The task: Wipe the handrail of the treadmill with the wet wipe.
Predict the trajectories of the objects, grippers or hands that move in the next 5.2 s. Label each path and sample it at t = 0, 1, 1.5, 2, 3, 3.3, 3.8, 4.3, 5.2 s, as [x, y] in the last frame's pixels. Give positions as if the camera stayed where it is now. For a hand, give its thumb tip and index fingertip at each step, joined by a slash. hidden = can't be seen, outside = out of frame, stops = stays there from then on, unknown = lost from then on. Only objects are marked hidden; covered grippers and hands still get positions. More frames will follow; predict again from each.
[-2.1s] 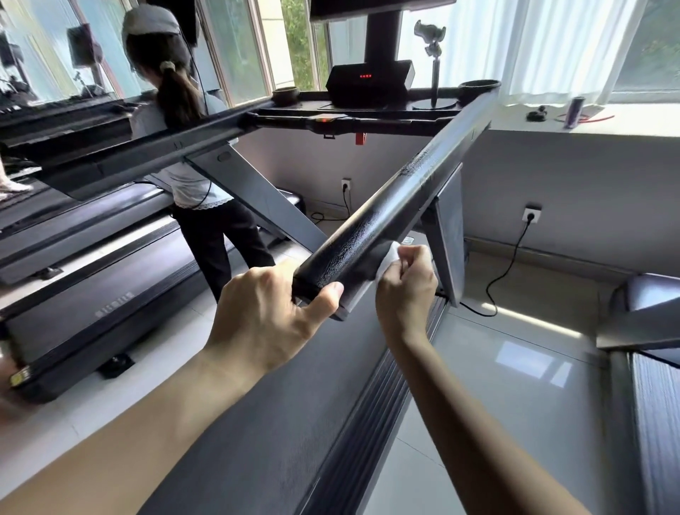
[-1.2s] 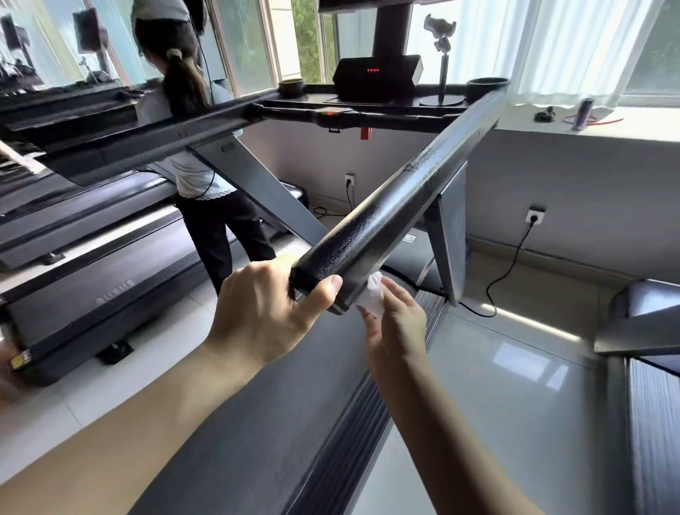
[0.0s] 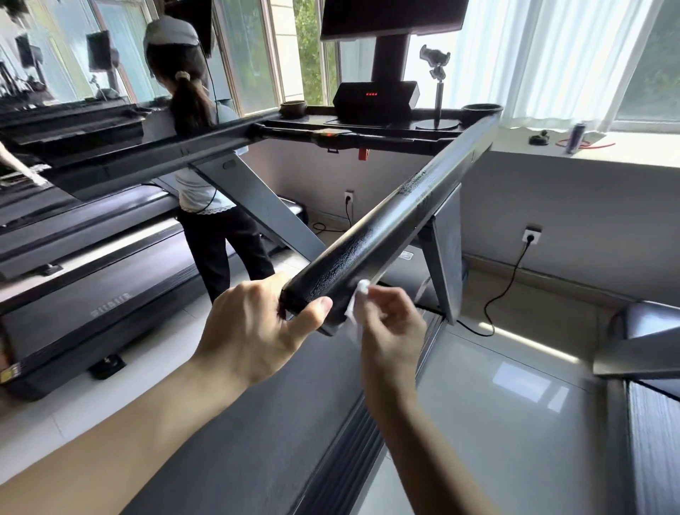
white wet wipe: [357, 303] [373, 230] [372, 236] [383, 255] [394, 240] [389, 259] [365, 298] [385, 279] [366, 300]
left hand: [325, 298]/[284, 317] [356, 272]/[307, 275] [400, 254]/[342, 254] [368, 246]/[350, 249] [368, 244]/[337, 253] [367, 244]/[336, 255] [367, 246]/[340, 256] [366, 247]/[341, 263] [366, 244]/[346, 239]
right hand: [364, 288]/[360, 298] [376, 217]/[369, 222] [375, 225]/[368, 230] [382, 249]/[374, 251] [397, 242]/[397, 242] [391, 255]/[387, 256] [371, 281]/[376, 288] [379, 280]/[385, 275] [372, 293]/[378, 295]

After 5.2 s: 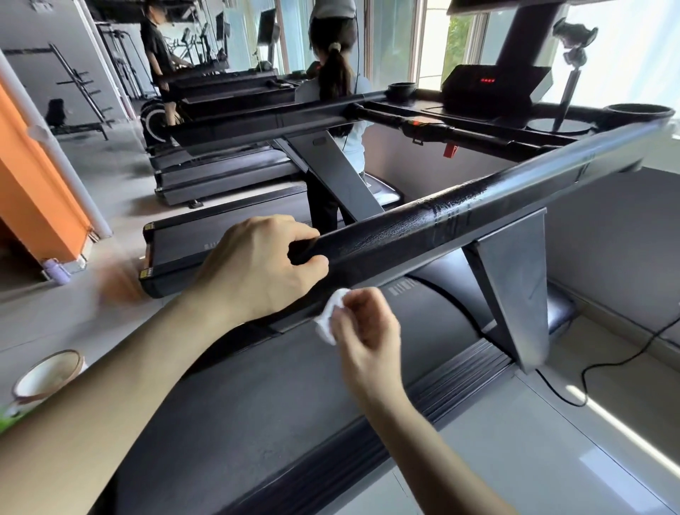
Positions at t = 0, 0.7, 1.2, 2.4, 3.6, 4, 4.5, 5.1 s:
white wet wipe: [330, 313] [396, 287] [390, 284] [385, 288] [421, 261] [428, 254] [464, 222] [458, 195]
left hand: [324, 253]/[321, 242] [325, 252]/[322, 245] [323, 254]/[315, 253] [360, 251]/[326, 233] [401, 244]/[373, 235] stops
right hand: [342, 307]/[344, 312] [384, 295]/[386, 283] [380, 297]/[381, 285] [378, 297]/[372, 299] [425, 264]/[423, 266] [432, 252]/[431, 257] [469, 218]/[469, 213] [472, 192]/[461, 196]

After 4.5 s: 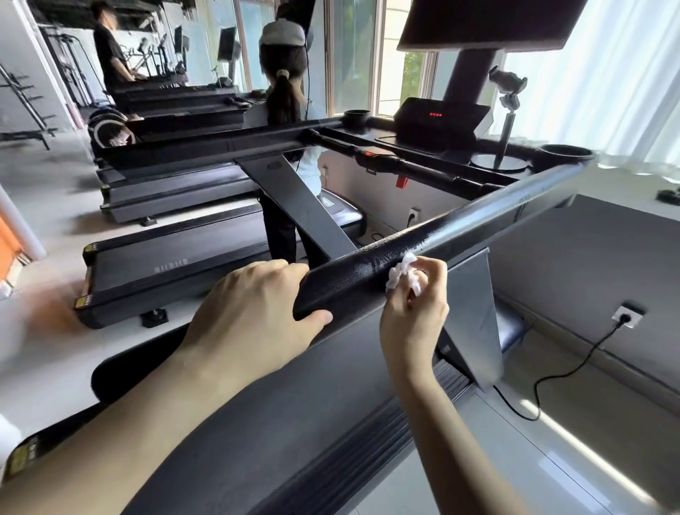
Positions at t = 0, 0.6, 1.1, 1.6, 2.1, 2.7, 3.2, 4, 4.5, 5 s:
white wet wipe: [405, 274] [398, 245] [409, 237] [404, 269] [360, 298] [346, 317] [356, 329] [376, 316] [389, 298] [410, 288]
left hand: [334, 306]/[304, 296] [334, 306]/[308, 292] [335, 307]/[308, 292] [334, 307]/[306, 294] [333, 309]/[305, 297] [333, 310]/[305, 296] [333, 309]/[308, 292] [334, 308]/[306, 290] [333, 308]/[311, 283] [380, 286]/[339, 265]
right hand: [410, 269]/[408, 266] [411, 243]/[401, 245] [419, 238]/[413, 238] [412, 268]/[409, 266] [363, 300]/[357, 300] [342, 321]/[342, 321] [344, 340]/[348, 331] [368, 323]/[367, 322] [385, 306]/[388, 300] [409, 289]/[411, 288]

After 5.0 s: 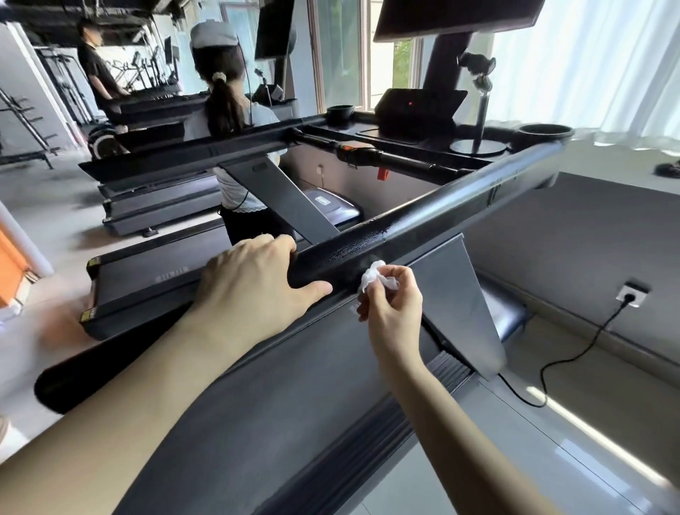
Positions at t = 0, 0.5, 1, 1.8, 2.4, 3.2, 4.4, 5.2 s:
white wet wipe: [375, 278] [432, 247] [371, 262] [408, 210] [389, 214] [387, 249] [342, 300] [355, 299]
right hand: [375, 280]/[374, 278] [434, 248]/[433, 243] [374, 265]/[371, 262] [418, 215]/[409, 210] [395, 229]/[383, 222] [385, 256]/[385, 248] [339, 303]/[340, 305] [356, 308]/[349, 308]

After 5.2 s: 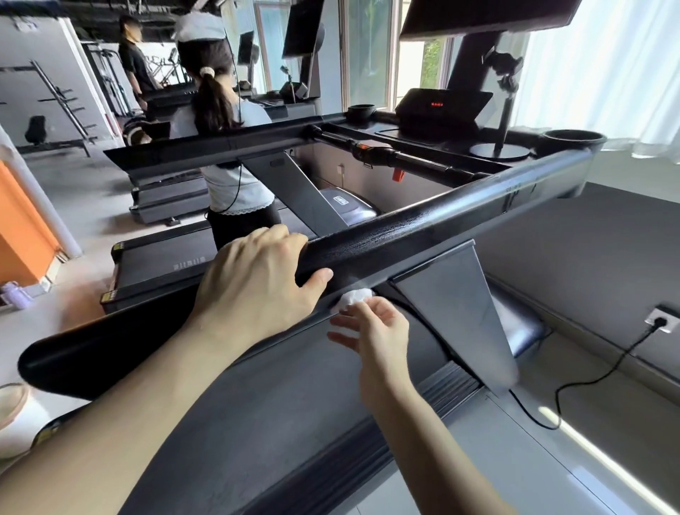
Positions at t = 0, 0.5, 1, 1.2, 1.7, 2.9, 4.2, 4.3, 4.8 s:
white wet wipe: [353, 299] [390, 278] [448, 251] [420, 264] [452, 249] [420, 252] [420, 208] [452, 194] [398, 220]
left hand: [331, 267]/[302, 256] [331, 264]/[299, 254] [334, 267]/[303, 259] [356, 262]/[307, 253] [378, 256]/[335, 242] stops
right hand: [352, 309]/[346, 308] [393, 282]/[391, 280] [446, 259]/[445, 260] [421, 269]/[424, 276] [452, 255]/[453, 257] [416, 246]/[414, 254] [429, 226]/[412, 217] [460, 211]/[444, 200] [407, 240]/[391, 227]

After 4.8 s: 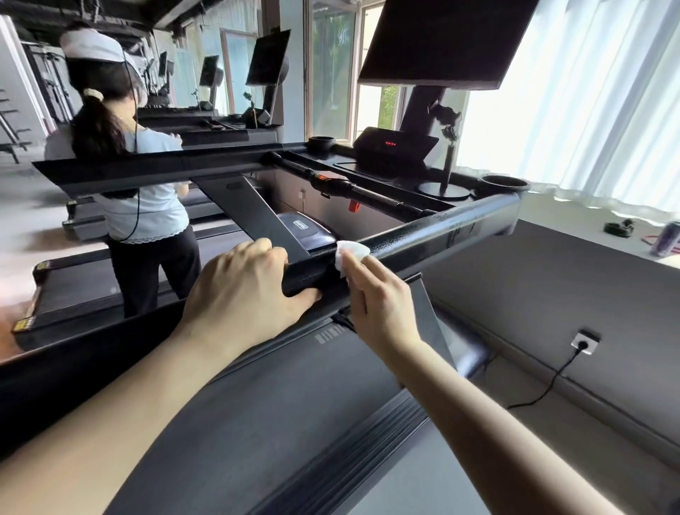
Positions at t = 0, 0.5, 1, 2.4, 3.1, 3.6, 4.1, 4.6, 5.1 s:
white wet wipe: [350, 254] [310, 275] [365, 258] [120, 379] [252, 357] [266, 354] [378, 289] [440, 263] [438, 265]
left hand: [323, 290]/[281, 278] [289, 244]/[272, 277] [254, 254]/[246, 271] [186, 281]/[196, 301] [205, 285]/[202, 301] [242, 288]/[224, 289] [360, 269]/[342, 250] [421, 252]/[387, 232] [412, 252]/[385, 239]
right hand: [358, 274]/[343, 260] [310, 306]/[290, 281] [361, 279]/[355, 253] [139, 386]/[100, 385] [255, 367]/[240, 365] [277, 348]/[256, 364] [380, 281]/[379, 286] [444, 264]/[441, 262] [436, 273]/[435, 268]

